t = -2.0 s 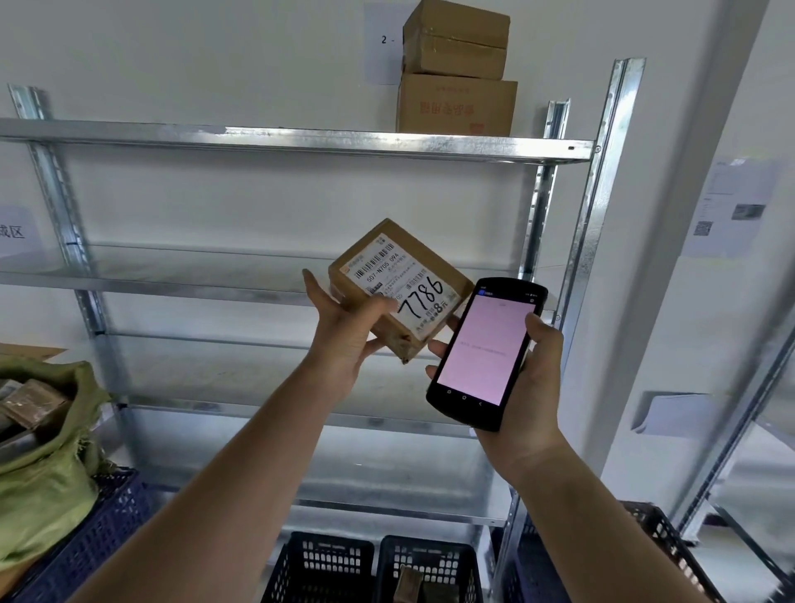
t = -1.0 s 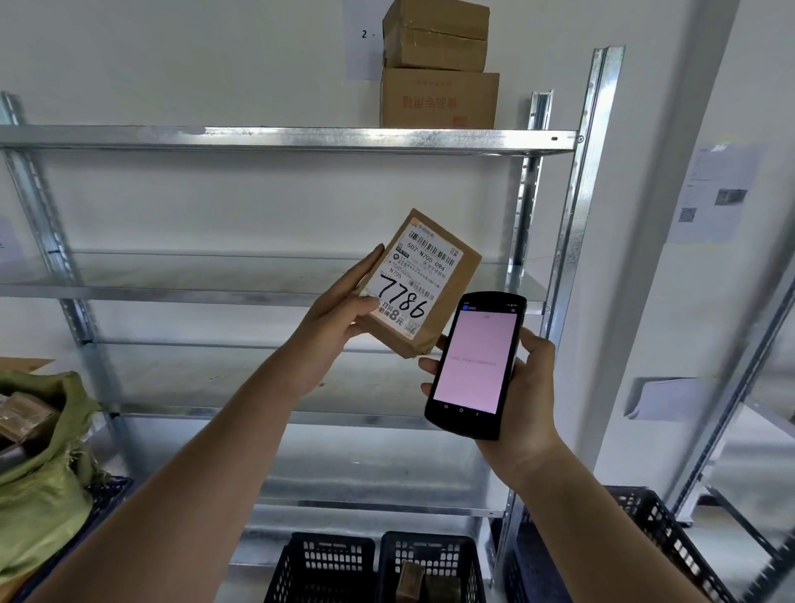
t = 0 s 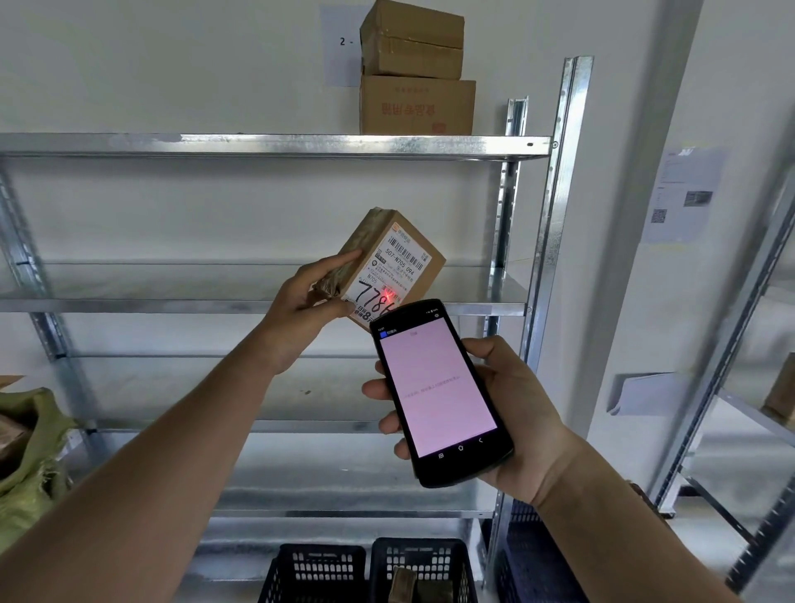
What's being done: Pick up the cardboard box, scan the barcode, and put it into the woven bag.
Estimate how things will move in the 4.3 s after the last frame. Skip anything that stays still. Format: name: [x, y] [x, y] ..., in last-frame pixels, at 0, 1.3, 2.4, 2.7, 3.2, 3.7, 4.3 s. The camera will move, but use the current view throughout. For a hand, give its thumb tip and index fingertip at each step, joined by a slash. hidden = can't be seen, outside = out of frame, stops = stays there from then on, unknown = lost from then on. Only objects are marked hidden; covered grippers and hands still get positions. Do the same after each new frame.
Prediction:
black handheld barcode scanner: [440, 393] [39, 360] outside outside outside outside outside
small cardboard box marked 7786: [383, 270] [47, 375] outside outside outside outside hidden
left hand: [351, 309]/[357, 254] outside outside outside outside outside/[29, 421] [263, 519]/[288, 523]
right hand: [447, 344]/[374, 362] [56, 330]/[29, 343] outside outside outside [3, 466]/[1, 455] outside/[260, 594]

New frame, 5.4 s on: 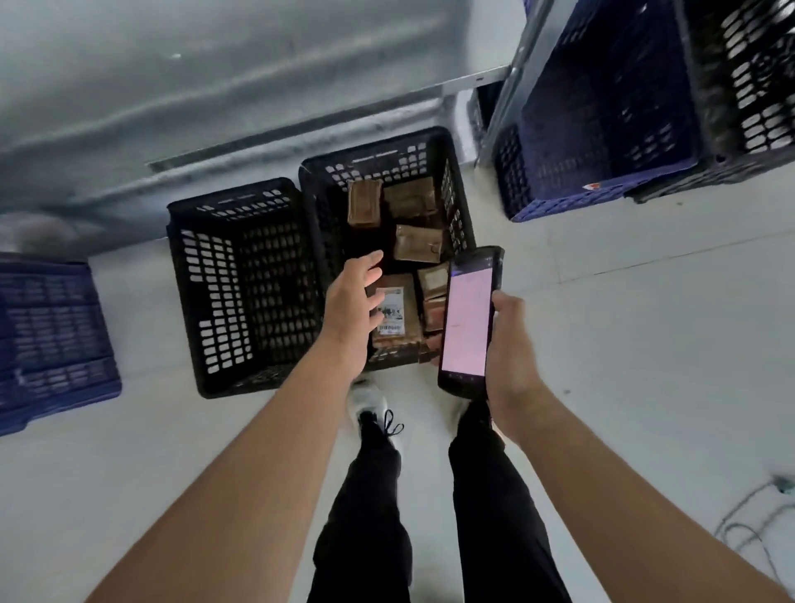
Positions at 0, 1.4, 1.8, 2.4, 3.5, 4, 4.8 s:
black handheld barcode scanner: [470, 322] [416, 294] [427, 285] [440, 282] hidden hidden hidden
cardboard box with red stripe: [394, 313] [387, 305] [390, 297] [368, 283] hidden hidden hidden
left hand: [368, 260]/[383, 253] [372, 296]/[385, 302] [381, 306]/[383, 295] [355, 298]/[328, 268] unknown
right hand: [492, 302]/[446, 316] [426, 279]/[404, 292] [434, 268]/[413, 282] [458, 256]/[422, 271] unknown

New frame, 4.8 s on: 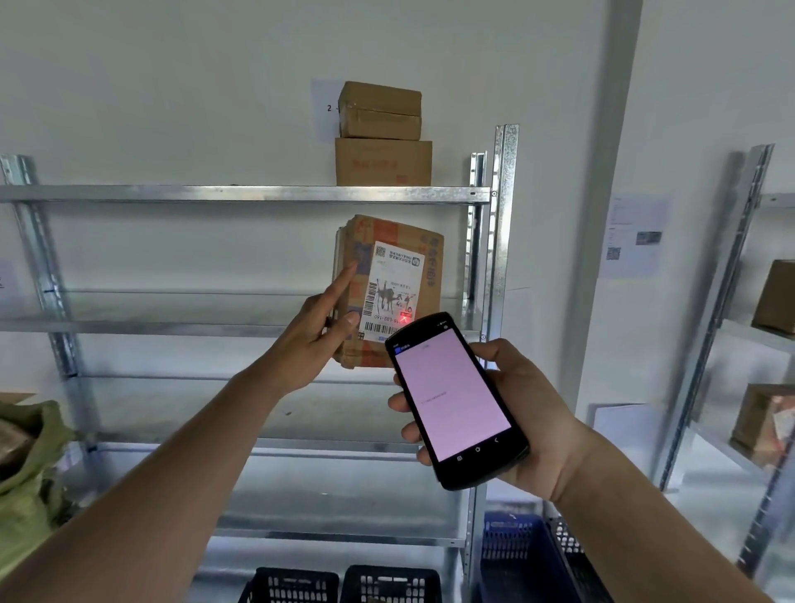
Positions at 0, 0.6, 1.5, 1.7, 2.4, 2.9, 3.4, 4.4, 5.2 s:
black handheld barcode scanner: [455, 400] [446, 422] [452, 401] [432, 377] outside outside outside outside outside
cardboard box with red stripe: [388, 292] [388, 297] [387, 306] [355, 305] outside outside outside outside outside
left hand: [354, 309]/[355, 259] [354, 309]/[354, 259] [351, 320]/[354, 270] [330, 315]/[328, 265] outside outside outside outside outside
right hand: [462, 346]/[401, 372] [444, 361]/[378, 397] [461, 341]/[389, 363] [451, 325]/[382, 339] [9, 354]/outside outside outside outside outside

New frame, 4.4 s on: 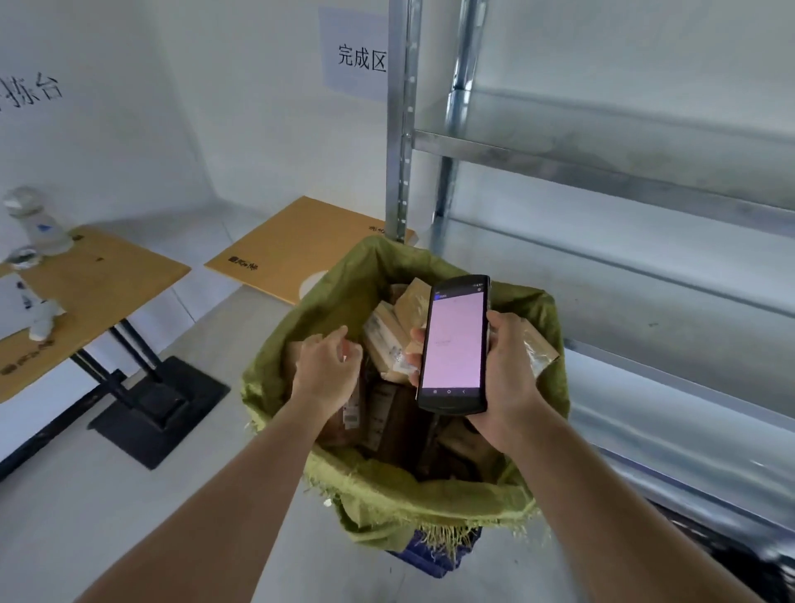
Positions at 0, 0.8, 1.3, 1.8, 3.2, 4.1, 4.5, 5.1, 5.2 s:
black handheld barcode scanner: [455, 344] outside outside outside outside outside outside outside outside
cardboard box with red stripe: [325, 392] [429, 463] hidden hidden hidden hidden hidden hidden hidden
left hand: [358, 342]/[355, 335] [731, 396]/[740, 392] outside outside outside outside outside outside outside
right hand: [487, 313]/[445, 318] outside outside outside outside outside outside outside outside

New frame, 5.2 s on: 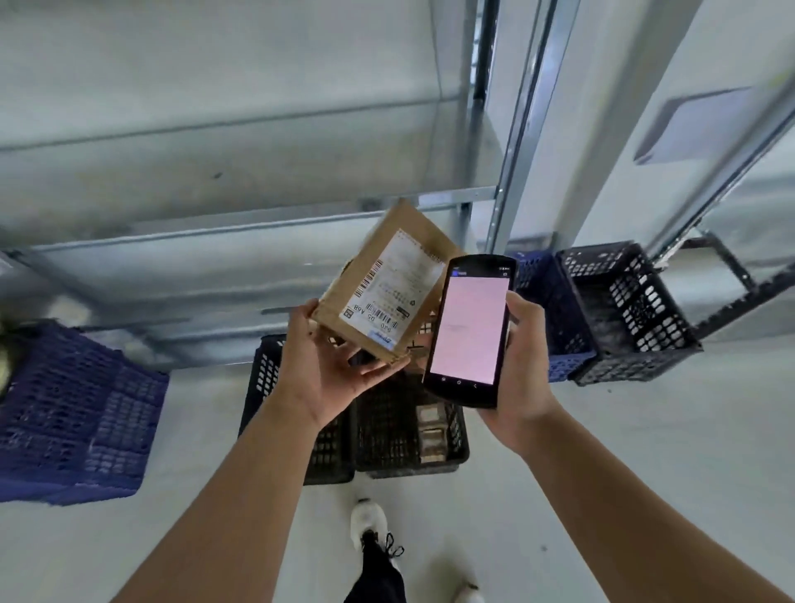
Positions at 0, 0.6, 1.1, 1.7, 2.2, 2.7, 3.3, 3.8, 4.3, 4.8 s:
black handheld barcode scanner: [470, 329] [367, 109] hidden hidden hidden hidden hidden hidden hidden hidden
plain cardboard box with white label: [386, 281] outside hidden hidden hidden hidden hidden hidden hidden hidden
left hand: [332, 302]/[367, 300] outside/[116, 65] outside unknown
right hand: [502, 296]/[440, 304] outside/[280, 6] unknown

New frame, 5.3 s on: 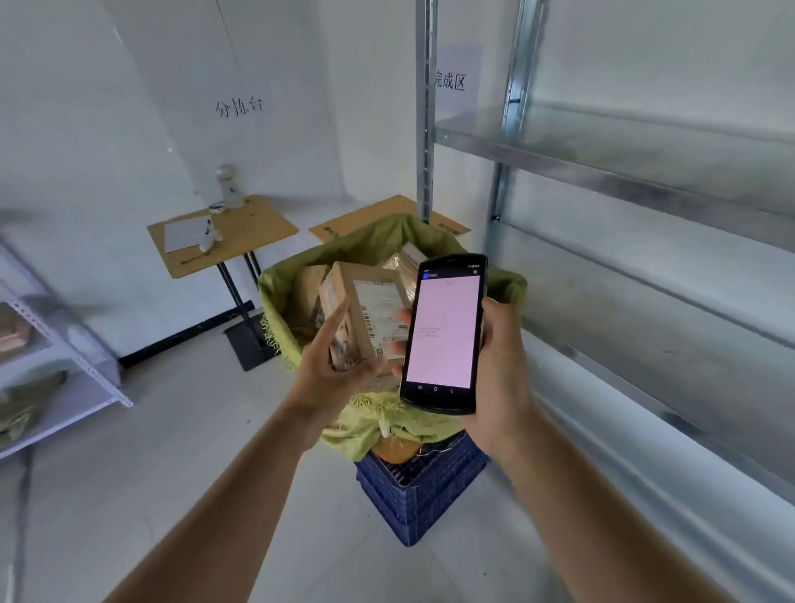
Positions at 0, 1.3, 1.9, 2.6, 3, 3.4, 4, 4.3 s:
black handheld barcode scanner: [445, 333] [402, 294] [584, 482] hidden hidden hidden outside outside
plain cardboard box with white label: [365, 317] [295, 278] [296, 333] hidden hidden hidden hidden hidden
left hand: [386, 369]/[353, 301] [354, 255]/[373, 264] [538, 331]/[565, 329] unknown
right hand: [479, 303]/[424, 301] [428, 275]/[401, 280] [663, 498]/[590, 426] unknown

